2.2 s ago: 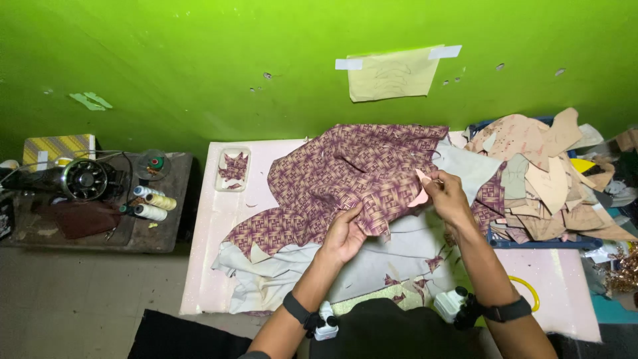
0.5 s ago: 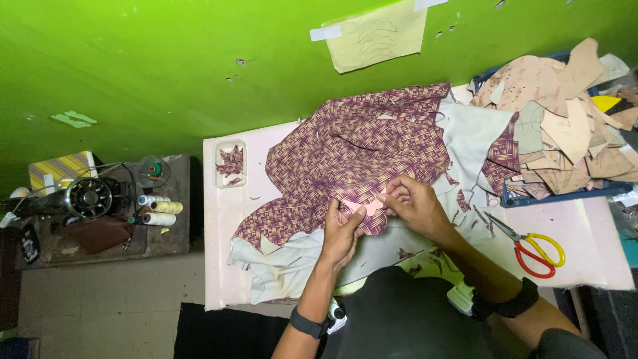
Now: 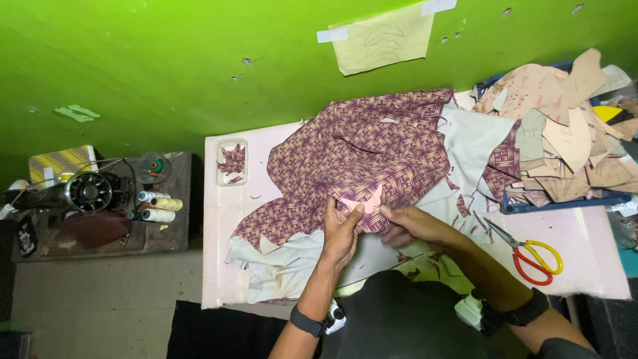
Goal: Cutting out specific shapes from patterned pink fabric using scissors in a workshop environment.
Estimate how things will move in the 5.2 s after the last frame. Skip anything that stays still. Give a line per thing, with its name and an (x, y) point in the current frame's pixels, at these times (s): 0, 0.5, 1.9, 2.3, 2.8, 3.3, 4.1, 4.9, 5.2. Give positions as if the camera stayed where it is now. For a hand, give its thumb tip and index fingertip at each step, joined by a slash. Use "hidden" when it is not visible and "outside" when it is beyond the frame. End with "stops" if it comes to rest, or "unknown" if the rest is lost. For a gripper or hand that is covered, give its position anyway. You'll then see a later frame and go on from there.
small pink paper template: (366, 204) (371, 200) (379, 205) (377, 201) (372, 195) (371, 205) stops
left hand: (361, 205)/(350, 188) (366, 200)/(360, 189) (363, 204)/(360, 200) (351, 200)/(349, 198) (365, 207)/(379, 204) (353, 199)/(357, 193) stops
right hand: (384, 210)/(381, 231) (387, 194)/(385, 192) (392, 195)/(389, 194) (388, 197)/(391, 191) (383, 190)/(387, 186) (382, 200)/(384, 195) (394, 184)/(388, 194) (384, 199)/(389, 198) (384, 199)/(390, 198)

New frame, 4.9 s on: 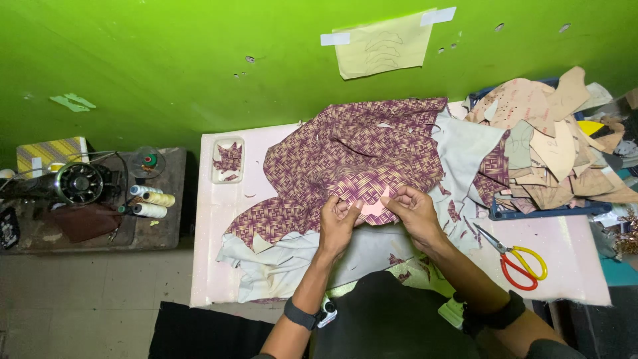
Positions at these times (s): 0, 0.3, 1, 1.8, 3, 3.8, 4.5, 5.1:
left hand: (360, 202)/(358, 191) (363, 205)/(359, 191) (369, 209)/(361, 194) (368, 209)/(361, 193) (369, 209)/(359, 192) (364, 209)/(361, 192) (367, 208)/(358, 193) (379, 210)/(360, 189)

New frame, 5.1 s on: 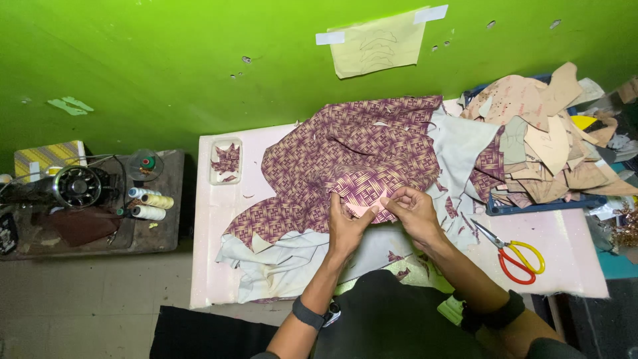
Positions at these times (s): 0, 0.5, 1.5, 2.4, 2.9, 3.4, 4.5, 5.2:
large patterned purple-pink fabric: (344, 161) (346, 156) (384, 170) (385, 177) (381, 169) (379, 159) (382, 157) (380, 162)
small pink paper template: (366, 209) (361, 210) (393, 233) (391, 233) (390, 223) (390, 217) (408, 216) (406, 217)
red and yellow handled scissors: (508, 250) (508, 250) (506, 259) (487, 273) (469, 261) (447, 245) (458, 238) (452, 242)
left hand: (376, 208)/(356, 187) (377, 209)/(355, 187) (408, 229)/(380, 209) (405, 228)/(374, 208) (405, 218)/(377, 200) (403, 214)/(375, 196) (422, 211)/(395, 194) (420, 212)/(392, 192)
right hand: (383, 200)/(388, 201) (407, 218)/(408, 217) (520, 275)/(524, 264) (502, 278)/(461, 283) (483, 264)/(436, 277) (455, 250)/(418, 258) (463, 258)/(434, 260) (448, 255)/(437, 260)

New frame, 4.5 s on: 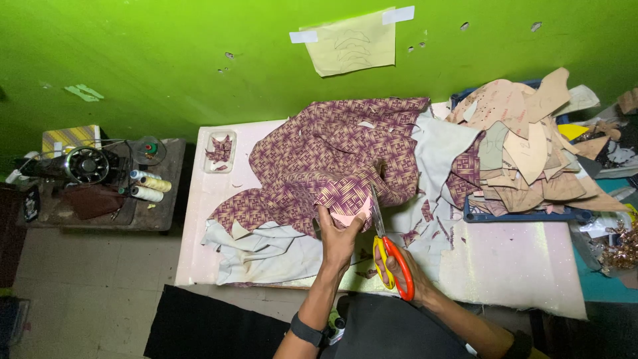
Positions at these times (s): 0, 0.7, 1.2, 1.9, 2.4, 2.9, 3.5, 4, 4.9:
large patterned purple-pink fabric: (331, 160) (330, 162) (328, 165) stops
small pink paper template: (351, 217) (348, 219) (349, 221) (349, 237) (348, 244) (350, 246) (350, 249) (354, 247) (363, 246)
red and yellow handled scissors: (385, 242) (384, 247) (399, 251) (412, 257) (405, 262) (404, 261) (400, 262) (391, 260) (389, 260)
left hand: (363, 214)/(342, 196) (360, 215)/(338, 194) (358, 225)/(342, 195) (355, 244)/(348, 202) (351, 253)/(351, 210) (353, 256)/(353, 212) (354, 261)/(357, 216) (359, 259)/(357, 213) (364, 258)/(359, 208)
right hand: (394, 262)/(379, 263) (385, 259)/(384, 264) (423, 259)/(408, 266) (444, 269)/(436, 269) (441, 281)/(433, 271) (441, 281)/(432, 268) (435, 289)/(425, 269) (430, 281)/(417, 269) (424, 277)/(412, 268)

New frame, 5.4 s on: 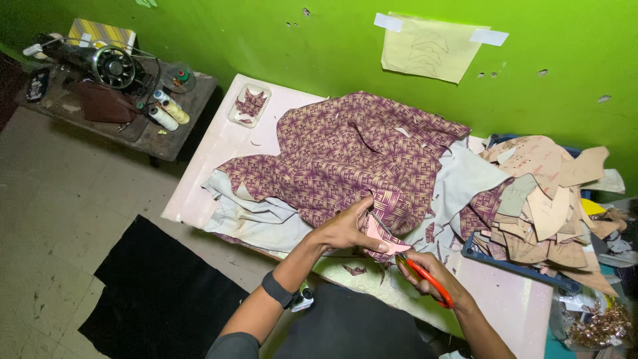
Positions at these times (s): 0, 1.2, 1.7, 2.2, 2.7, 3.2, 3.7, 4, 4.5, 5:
small pink paper template: (383, 238) (384, 254) (332, 218) (388, 200) (344, 184) (314, 163) (313, 140) (326, 130) (323, 127) (299, 104)
red and yellow handled scissors: (407, 259) (409, 264) (435, 254) (476, 204) (419, 177) (389, 166) (384, 161) (396, 161) (386, 163) (367, 199)
small patterned fabric piece: hidden hidden (338, 218) (380, 195) (343, 176) (314, 156) (314, 138) (320, 130) (313, 131) (292, 108)
left hand: (380, 251)/(377, 198) (383, 265)/(390, 231) (338, 240)/(342, 208) (395, 210)/(383, 156) (333, 181)/(330, 164) (300, 150)/(302, 150) (306, 153)/(311, 117) (313, 155)/(318, 125) (310, 149)/(313, 128) (296, 126)/(295, 104)
right hand: (424, 288)/(412, 278) (418, 283)/(405, 280) (418, 272)/(421, 271) (421, 219)/(436, 212) (367, 185)/(386, 184) (335, 170)/(354, 172) (336, 166)/(353, 163) (342, 158)/(360, 160) (334, 165)/(352, 166) (346, 225)/(356, 203)

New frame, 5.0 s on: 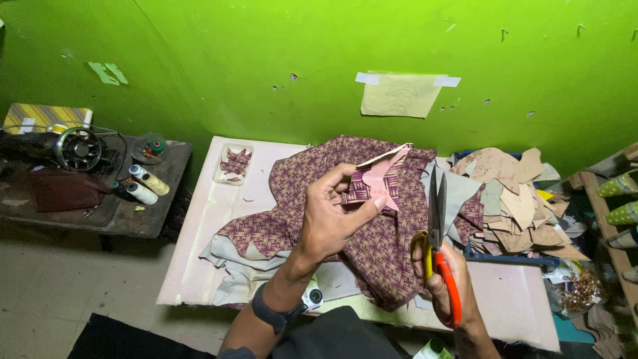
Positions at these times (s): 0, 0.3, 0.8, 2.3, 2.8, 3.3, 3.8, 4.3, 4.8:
small pink paper template: (379, 179) (398, 187) (402, 200) (402, 205) (406, 210) (404, 215) (408, 230) stops
red and yellow handled scissors: (437, 249) (426, 274) stops
small patterned fabric piece: (373, 183) (390, 189) (394, 202) (391, 205) (395, 210) (394, 214) (399, 223) stops
left hand: (381, 199)/(373, 180) (398, 208)/(392, 185) (402, 219)/(394, 198) (404, 223)/(384, 173) (405, 229)/(388, 181) (405, 236)/(399, 209) (405, 228)/(404, 230) stops
right hand: (436, 278)/(416, 254) (433, 305)/(412, 275) (431, 316)/(413, 279) (424, 313)/(420, 282) (424, 311)/(419, 283) (421, 304)/(417, 281) (428, 317)/(399, 256) (425, 312)/(397, 252) (424, 305)/(402, 254)

